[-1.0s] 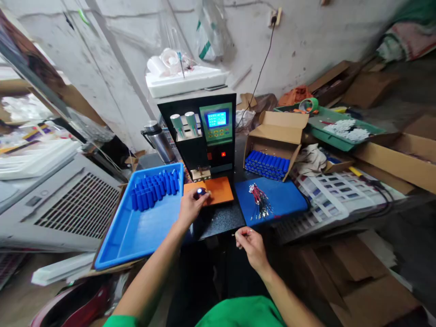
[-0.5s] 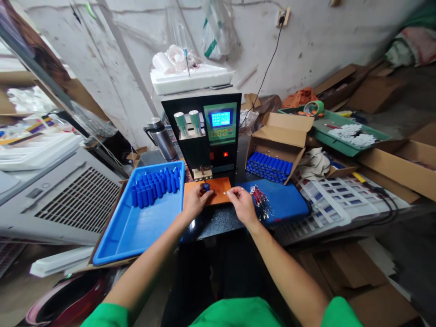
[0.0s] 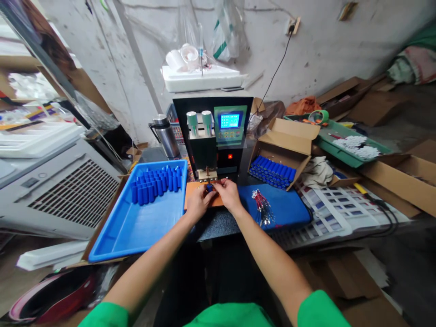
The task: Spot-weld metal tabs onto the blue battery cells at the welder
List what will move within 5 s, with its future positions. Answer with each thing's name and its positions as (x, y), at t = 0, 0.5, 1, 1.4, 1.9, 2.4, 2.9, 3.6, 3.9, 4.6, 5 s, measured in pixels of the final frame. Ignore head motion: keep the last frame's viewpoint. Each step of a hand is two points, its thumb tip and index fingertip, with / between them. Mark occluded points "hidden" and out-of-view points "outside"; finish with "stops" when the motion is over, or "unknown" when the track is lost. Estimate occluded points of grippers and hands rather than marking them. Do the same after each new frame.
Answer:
short wire lead with metal tab: (215, 183) (213, 183) (212, 183) (212, 183) (213, 183) (213, 183) (213, 183) (216, 189) (219, 189) (214, 197) (216, 195)
left hand: (214, 191)/(213, 190) (212, 190)/(212, 189) (212, 190)/(211, 189) (212, 190)/(211, 190) (213, 190)/(211, 190) (213, 190)/(211, 191) (213, 190)/(212, 190) (214, 191)/(213, 191) (206, 194)/(206, 187) (213, 200)/(215, 201) (211, 201)/(210, 198)
right hand: (214, 182)/(214, 185) (212, 183)/(212, 185) (212, 183)/(212, 185) (212, 183)/(212, 185) (212, 183)/(211, 185) (212, 183)/(212, 185) (213, 183)/(212, 185) (216, 189)/(219, 193) (219, 187)/(222, 193) (214, 198)/(215, 198) (218, 193)/(219, 195)

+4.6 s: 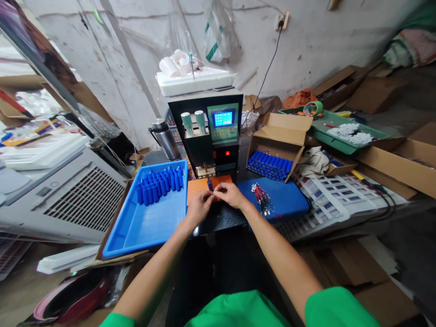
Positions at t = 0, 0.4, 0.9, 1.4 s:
blue battery cell: (210, 185) (210, 185) (214, 193) (209, 185)
short wire lead with metal tab: (213, 193) (215, 190) (222, 181) (222, 180)
left hand: (213, 195)/(215, 196) (211, 196)/(210, 193) (215, 196)/(217, 187) (214, 187)/(212, 190)
right hand: (214, 193)/(215, 193) (217, 188)/(218, 190) (222, 179)/(223, 182) (222, 178)/(224, 182)

